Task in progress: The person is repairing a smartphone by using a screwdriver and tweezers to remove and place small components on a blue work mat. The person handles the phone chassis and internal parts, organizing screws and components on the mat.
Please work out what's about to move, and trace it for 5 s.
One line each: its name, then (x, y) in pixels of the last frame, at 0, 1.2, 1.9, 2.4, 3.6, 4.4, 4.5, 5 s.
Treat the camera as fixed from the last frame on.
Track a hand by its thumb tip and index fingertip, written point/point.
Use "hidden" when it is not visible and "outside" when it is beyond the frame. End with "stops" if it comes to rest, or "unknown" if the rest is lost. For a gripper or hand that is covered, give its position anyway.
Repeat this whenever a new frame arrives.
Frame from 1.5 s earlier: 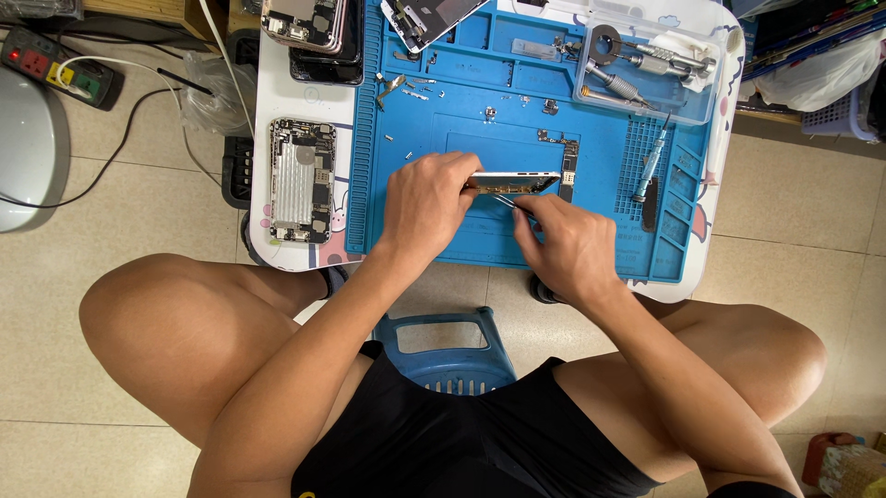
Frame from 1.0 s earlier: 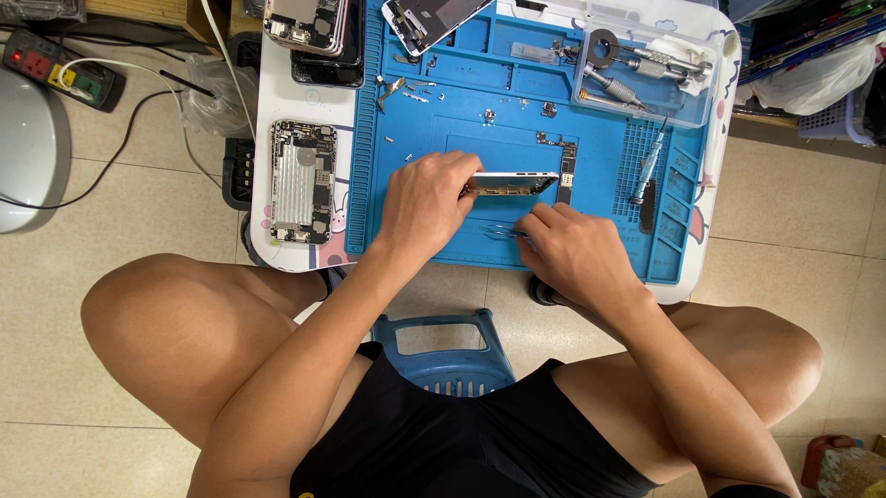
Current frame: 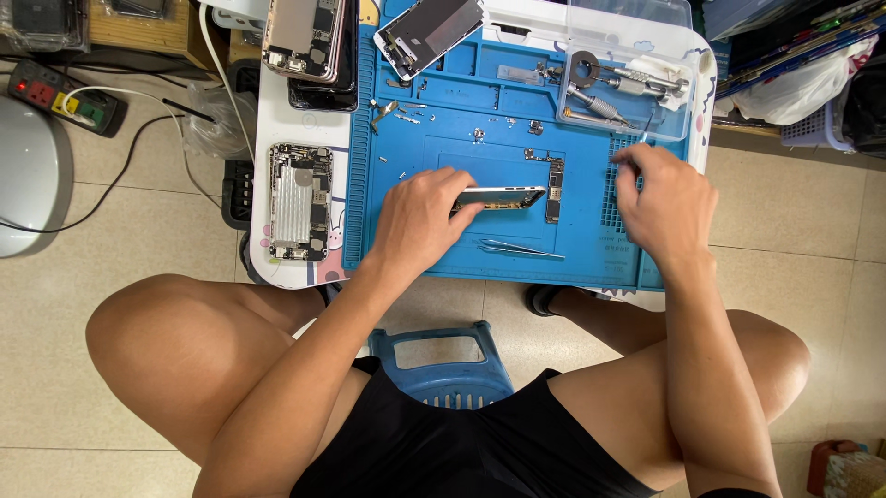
light blue precision screwdriver: (637, 160) (579, 111) (589, 135) (559, 160) (551, 166) stops
left hand: (471, 208)/(471, 196) (479, 201)/(478, 193) (482, 178)/(492, 185) (485, 189)/(485, 182) (486, 184)/(488, 176) (486, 184)/(488, 178) (487, 183)/(488, 177) (490, 189)/(482, 181)
right hand: (627, 167)/(617, 161) (565, 100)/(567, 97) (596, 123)/(574, 131) (561, 152)/(547, 161) (547, 158)/(538, 165) stops

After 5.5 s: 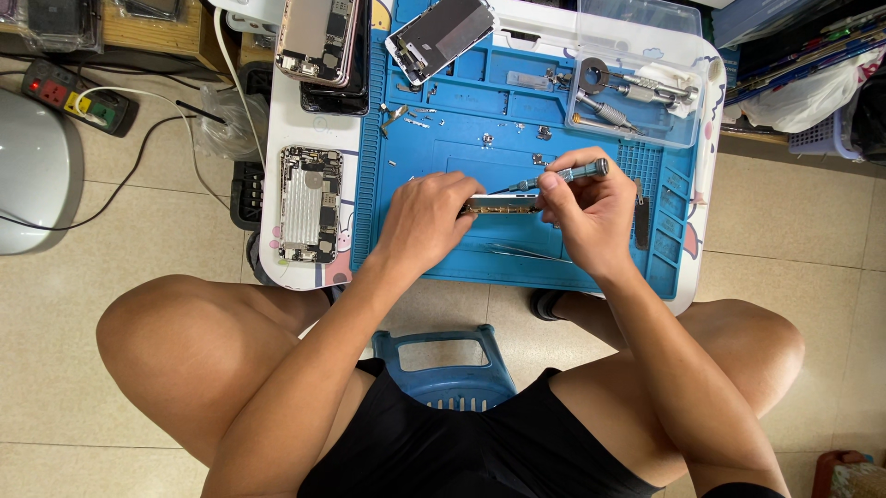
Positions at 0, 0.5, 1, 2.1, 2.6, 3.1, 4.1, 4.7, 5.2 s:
opened silver phone chassis: (503, 205) (494, 203) (484, 201) (483, 201) (477, 198) (476, 199) (472, 199) (478, 199) (481, 196)
light blue precision screwdriver: (556, 178) (528, 200) (514, 198) (511, 197) (501, 190) hidden hidden hidden hidden
right hand: (546, 175)/(554, 171) (521, 192)/(525, 199) (502, 190)/(504, 193) (494, 194)/(496, 183) (490, 177)/(481, 176) (487, 177)/(486, 176) (482, 183)/(486, 177) (488, 179)/(485, 174) (491, 179)/(492, 175)

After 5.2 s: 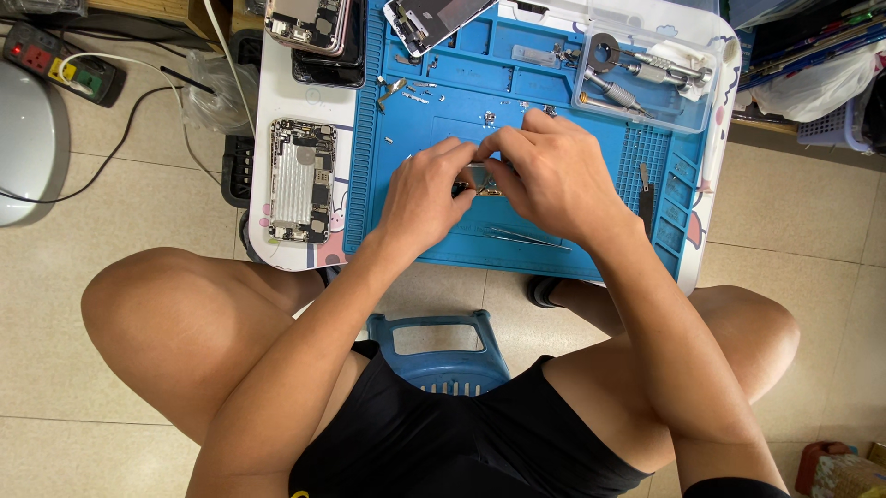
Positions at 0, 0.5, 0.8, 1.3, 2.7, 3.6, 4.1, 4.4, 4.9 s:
opened silver phone chassis: (482, 178) (476, 180) (473, 179) (477, 183) (490, 183) (506, 185) stops
light blue precision screwdriver: hidden hidden hidden hidden (525, 180) (588, 144) (607, 90) stops
left hand: (466, 190)/(476, 174) (467, 188)/(474, 178) (465, 190)/(470, 183) (458, 188)/(470, 178) (461, 190)/(479, 172) (453, 198)/(483, 172) (456, 197)/(484, 172) (457, 196)/(483, 171) (501, 196)/(485, 175)
right hand: (493, 160)/(494, 156) (485, 157)/(483, 153) (488, 156)/(484, 150) (492, 154)/(492, 153) (507, 174)/(510, 169) (585, 128)/(591, 121) (602, 87)/(605, 91) (591, 83)/(597, 90) (592, 82)/(597, 88)

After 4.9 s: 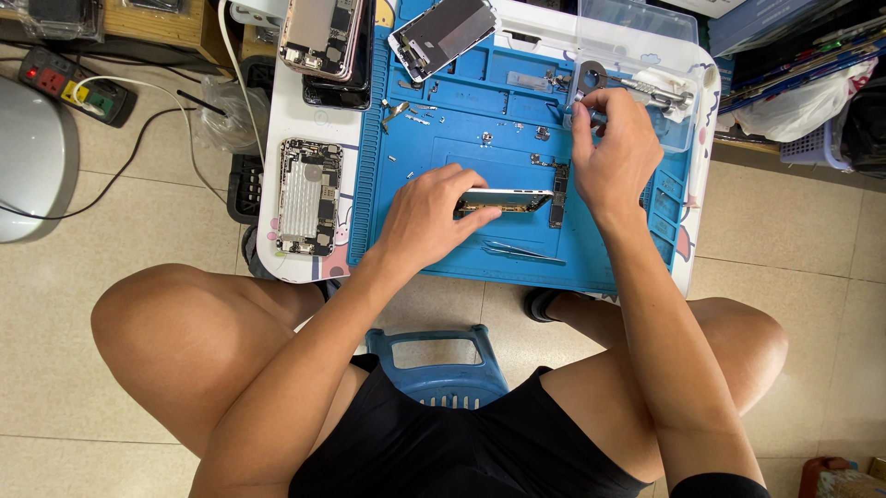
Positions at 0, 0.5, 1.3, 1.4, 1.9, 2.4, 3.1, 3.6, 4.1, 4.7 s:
opened silver phone chassis: (505, 201) (477, 206) (506, 204) (515, 204) (523, 205) (524, 205) (524, 205) (524, 206) (513, 199) (490, 199)
light blue precision screwdriver: (590, 113) (542, 154) (567, 173) (578, 174) (578, 179) (577, 180) (577, 181) (578, 181) (578, 178) (524, 190)
left hand: (497, 210)/(483, 190) (456, 193)/(456, 209) (505, 186)/(510, 189) (509, 185)/(517, 185) (515, 179)/(529, 170) (516, 183)/(527, 176) (515, 181)/(524, 180) (518, 187)/(518, 175) (473, 209)/(494, 180) (467, 209)/(485, 186)
right hand: (580, 105)/(585, 110) (522, 146)/(533, 145) (581, 155)/(563, 165) (595, 157)/(572, 169) (593, 162)/(574, 175) (591, 163)/(573, 176) (590, 164)/(571, 177) (592, 163)/(573, 176) (591, 164)/(580, 173) (506, 183)/(516, 187)

